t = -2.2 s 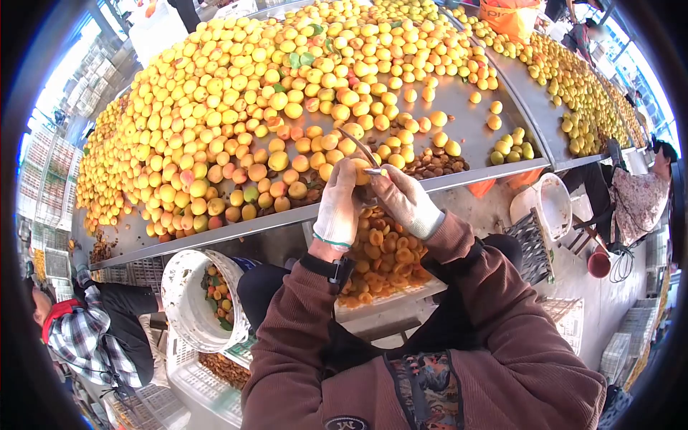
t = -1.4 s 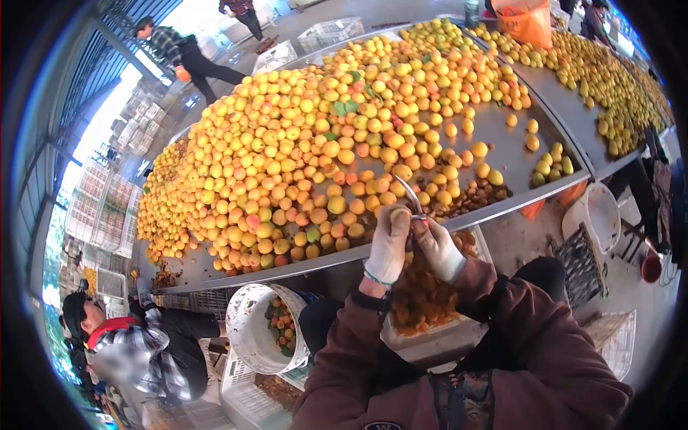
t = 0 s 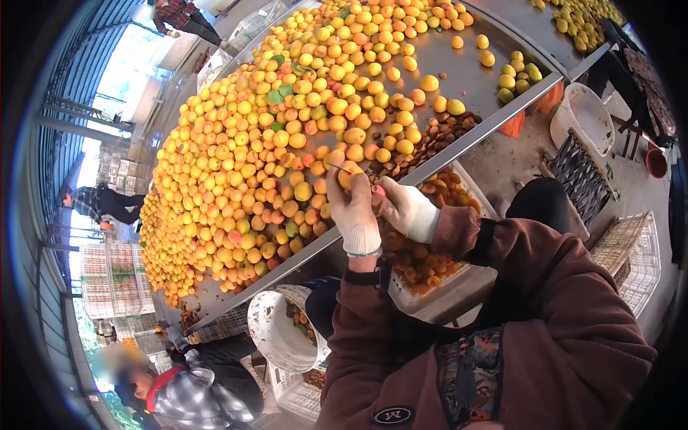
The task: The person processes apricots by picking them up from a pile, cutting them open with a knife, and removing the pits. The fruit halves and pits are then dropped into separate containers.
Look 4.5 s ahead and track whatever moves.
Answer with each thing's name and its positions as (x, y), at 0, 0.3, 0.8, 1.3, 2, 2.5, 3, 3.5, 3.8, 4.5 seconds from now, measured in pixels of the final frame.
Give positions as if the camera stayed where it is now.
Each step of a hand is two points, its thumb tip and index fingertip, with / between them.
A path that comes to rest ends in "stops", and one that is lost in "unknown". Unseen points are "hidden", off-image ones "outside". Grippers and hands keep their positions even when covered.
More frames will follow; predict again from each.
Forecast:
curved knife with red handle: (364, 183) (363, 190) (369, 186) (367, 187) (377, 152) (359, 205) (392, 143) (392, 146) (407, 114) (399, 132)
yellow-orange apricot: (349, 175) (345, 182) (354, 184) (355, 179) hidden hidden (380, 194) (385, 193) (390, 196) hidden
left hand: (346, 174)/(344, 161) (321, 183)/(357, 179) (366, 185)/(354, 170) (339, 179)/(367, 169) (365, 175)/(378, 169) (388, 194)/(392, 190) (364, 184)/(386, 184) (394, 192)/(394, 188) (386, 193)/(389, 183) (429, 198)/(409, 176)
right hand: (371, 199)/(379, 192) (380, 207)/(384, 193) (373, 201)/(374, 189) (376, 201)/(381, 184) (377, 171)/(390, 168) (382, 204)/(385, 190) (392, 162)/(389, 162) (386, 163)/(390, 168) (396, 134)/(396, 145) (382, 149)/(379, 147)

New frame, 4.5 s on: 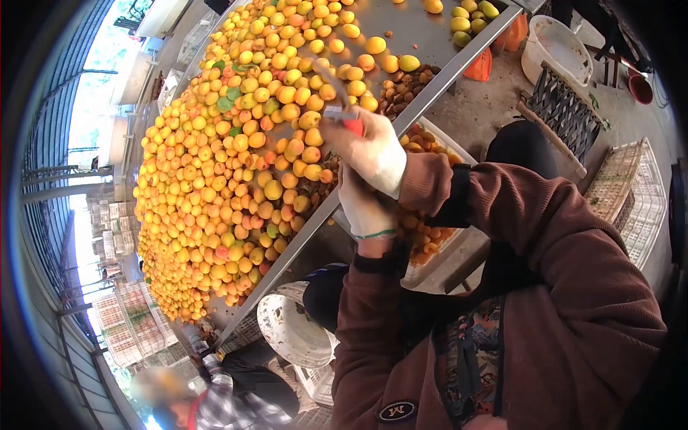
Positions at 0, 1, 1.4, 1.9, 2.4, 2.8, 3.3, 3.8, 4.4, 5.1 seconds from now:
curved knife with red handle: (337, 107) (322, 121) (336, 253) (345, 290) (368, 306) (362, 312) (403, 304) (419, 364) (402, 339) (409, 328)
yellow-orange apricot: hidden (318, 174) (287, 192) (303, 194) (312, 192) hidden hidden hidden hidden (512, 320)
left hand: (394, 170)/(368, 150) (300, 164)/(313, 165) (271, 185)/(282, 190) (306, 181)/(300, 185) (322, 181)/(309, 184) (377, 187)/(366, 191) (417, 205)/(410, 199) (506, 247)/(498, 233) (534, 255)/(535, 239) (520, 309)/(526, 301)
right hand: (321, 132)/(320, 130) (326, 150)/(335, 134) (353, 280)/(346, 255) (375, 316)/(361, 292) (399, 332)/(387, 314) (395, 336)/(389, 320) (420, 332)/(410, 324) (447, 353)/(430, 350) (430, 323)/(416, 315) (426, 340)/(417, 332)

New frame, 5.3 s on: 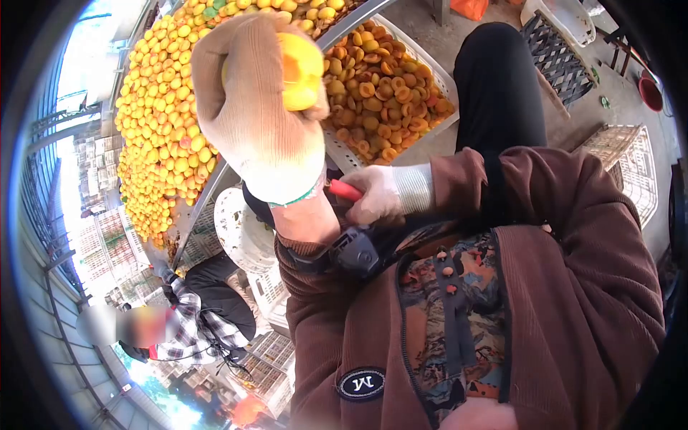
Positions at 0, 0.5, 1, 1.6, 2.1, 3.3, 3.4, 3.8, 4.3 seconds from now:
curved knife with red handle: (334, 187) (314, 173) (318, 176) (337, 168) (326, 165) (342, 124) (335, 134) (336, 12) (256, 7)
yellow-orange apricot: (298, 72) (184, 81) (183, 80) (260, 56) (275, 61) (344, 99) (347, 101) (306, 79) hidden
left hand: (300, 62)/(297, 46) (187, 73)/(177, 58) (181, 77)/(174, 62) (276, 49)/(256, 35) (250, 51)/(260, 54) (358, 106)/(359, 105) (338, 95)/(347, 95) (294, 70)/(301, 63) (257, 57)/(267, 53)
right hand: (351, 222)/(343, 214) (344, 224)/(335, 210) (339, 224)/(332, 214) (326, 189)/(322, 182) (341, 187)/(332, 164) (355, 145)/(361, 129) (349, 153)/(351, 133) (337, 41)/(338, 33) (273, 10)/(277, 2)

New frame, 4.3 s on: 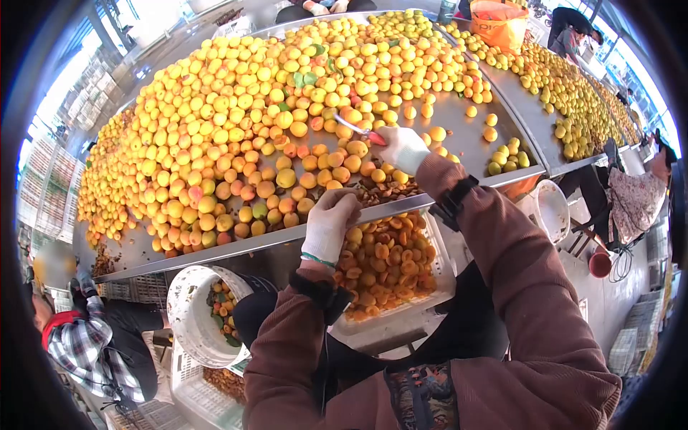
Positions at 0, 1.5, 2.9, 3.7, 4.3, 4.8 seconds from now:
curved knife with red handle: (362, 132) (390, 163) (377, 156) (374, 177) (369, 196) (365, 215)
yellow apricot: hidden (371, 172) (338, 157) (363, 163) (359, 180) (354, 198)
left hand: (353, 196)/(357, 194) (351, 165)/(376, 159) (315, 151)/(340, 143) (351, 157)/(365, 151) (346, 170)/(365, 171) (337, 185)/(365, 190)
right hand: (375, 150)/(380, 142) (401, 178)/(383, 187) (383, 169)/(378, 177) (375, 187)/(366, 185) (368, 207)/(366, 196) (364, 226)/(364, 201)

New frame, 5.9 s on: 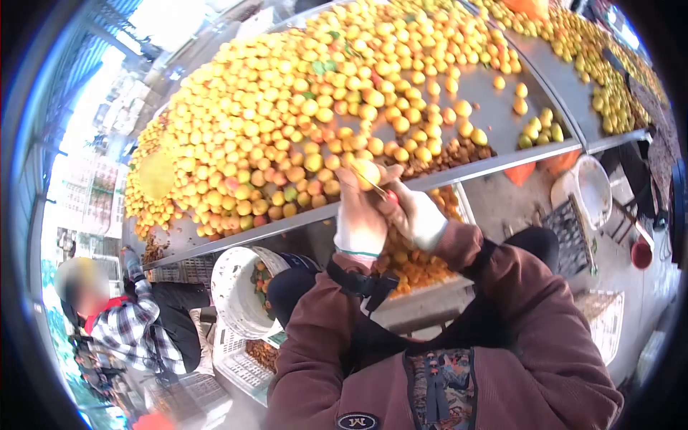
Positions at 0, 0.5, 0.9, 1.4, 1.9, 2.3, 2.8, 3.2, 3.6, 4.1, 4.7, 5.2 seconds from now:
curved knife with red handle: (378, 189) (389, 187) (397, 186) (413, 148) (389, 174) (398, 158) (381, 213) (442, 141) (428, 141) (444, 132) (430, 148) (394, 191)
yellow apricot: (364, 174) (366, 167) (373, 171) hidden hidden hidden hidden (407, 192) (405, 197) (400, 198) hidden hidden
left hand: (334, 172)/(374, 164) (379, 176)/(367, 154) (363, 177)/(376, 166) (393, 183)/(396, 176) (393, 196)/(401, 185) (393, 180)/(415, 177) (390, 195)/(410, 194) (385, 184)/(412, 190) (378, 180)/(404, 192) (385, 177)/(413, 190) (403, 174)/(421, 167) (417, 192)/(429, 184)
right hand: (381, 206)/(379, 178) (399, 183)/(392, 188) (388, 197)/(389, 181) (403, 158)/(403, 162) (391, 193)/(402, 184) (400, 182)/(409, 179) (400, 221)/(407, 208) (429, 153)/(422, 156) (415, 155)/(411, 160) (423, 144)/(428, 160) (413, 149)/(413, 152) (398, 185)/(408, 189)

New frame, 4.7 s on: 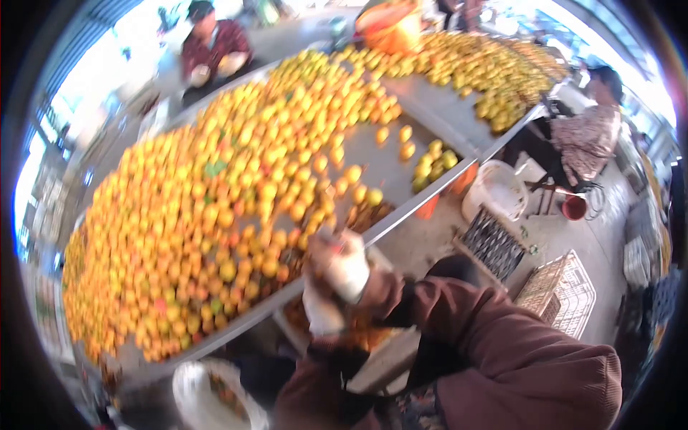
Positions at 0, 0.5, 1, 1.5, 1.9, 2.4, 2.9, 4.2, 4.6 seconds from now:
curved knife with red handle: (326, 234) (304, 287) (339, 213) (292, 274) (295, 287) (341, 188) (337, 164) (313, 258) (311, 257)
left hand: (310, 264)/(325, 250) (328, 275)/(338, 262) (332, 278)/(340, 273) (286, 265)/(304, 261) (298, 274)/(310, 267) (333, 282)/(334, 276) (314, 269)/(323, 265) (301, 270)/(307, 261) (302, 270)/(308, 268)
right hand: (310, 241)/(311, 243) (306, 280)/(316, 280) (324, 225)/(337, 239) (306, 281)/(305, 263) (309, 294)/(307, 276) (331, 204)/(340, 191) (338, 182)/(344, 171) (321, 274)/(313, 269) (315, 274)/(311, 276)

